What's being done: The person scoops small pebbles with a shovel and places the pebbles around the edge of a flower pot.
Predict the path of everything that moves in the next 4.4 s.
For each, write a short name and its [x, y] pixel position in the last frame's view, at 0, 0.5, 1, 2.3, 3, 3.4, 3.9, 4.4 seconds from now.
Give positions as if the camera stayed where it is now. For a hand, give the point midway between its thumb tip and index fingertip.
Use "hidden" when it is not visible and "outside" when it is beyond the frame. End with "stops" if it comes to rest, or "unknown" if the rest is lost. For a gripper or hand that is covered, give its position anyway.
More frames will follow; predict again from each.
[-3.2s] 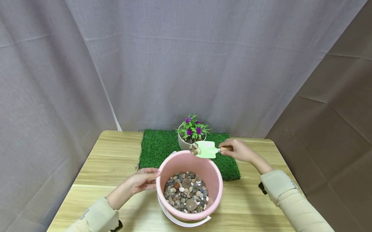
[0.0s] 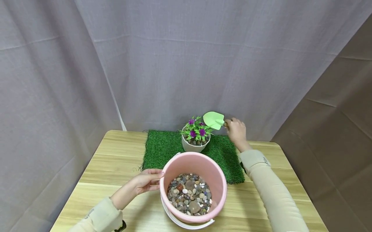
light green shovel with wooden handle: [217, 121] [219, 118] [207, 133] [193, 190] [185, 194] [188, 191] [190, 187] [194, 176]
right hand: [231, 124] [234, 123] [225, 136] [206, 185] [201, 189] [203, 185] [207, 181] [210, 172]

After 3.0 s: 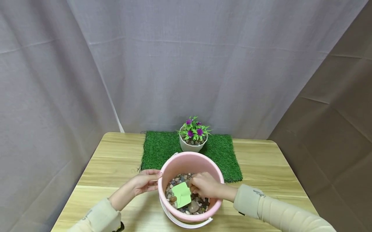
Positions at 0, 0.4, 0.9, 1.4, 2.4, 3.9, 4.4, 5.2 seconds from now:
light green shovel with wooden handle: [184, 193] [186, 191] [188, 186] [192, 176] [208, 151] [217, 126] [214, 127] [208, 123]
right hand: [199, 188] [201, 184] [205, 180] [208, 171] [224, 150] [231, 128] [226, 128] [222, 124]

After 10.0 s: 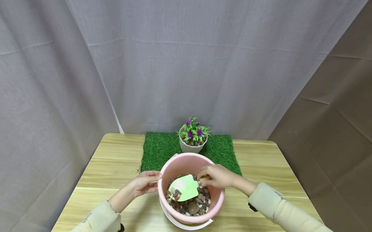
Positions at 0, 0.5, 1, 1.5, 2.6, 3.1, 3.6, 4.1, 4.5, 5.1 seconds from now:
light green shovel with wooden handle: [189, 187] [193, 174] [199, 163] [211, 148] [204, 146] [205, 144] [204, 146] [204, 160] [198, 183] [197, 184]
right hand: [206, 181] [210, 170] [216, 161] [227, 150] [217, 148] [219, 145] [220, 147] [223, 160] [215, 177] [210, 175]

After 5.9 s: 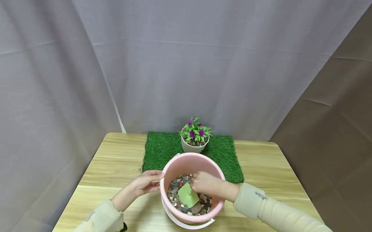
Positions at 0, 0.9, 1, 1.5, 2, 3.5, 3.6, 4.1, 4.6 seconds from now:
light green shovel with wooden handle: [196, 186] [190, 190] [190, 189] [194, 180] [198, 167] [215, 150] [214, 150] [205, 147] [200, 142]

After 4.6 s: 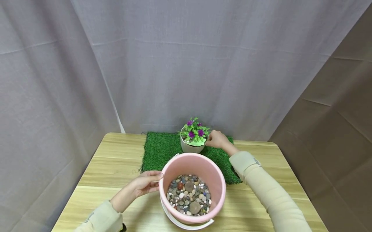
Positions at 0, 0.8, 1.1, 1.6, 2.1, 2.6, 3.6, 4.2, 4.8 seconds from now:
light green shovel with wooden handle: [199, 142] [200, 142] [201, 143] [197, 164] [196, 182] [192, 189] [188, 190] [192, 179] [197, 164]
right hand: [215, 144] [218, 141] [218, 144] [218, 160] [216, 174] [205, 182] [205, 183] [211, 173] [215, 162]

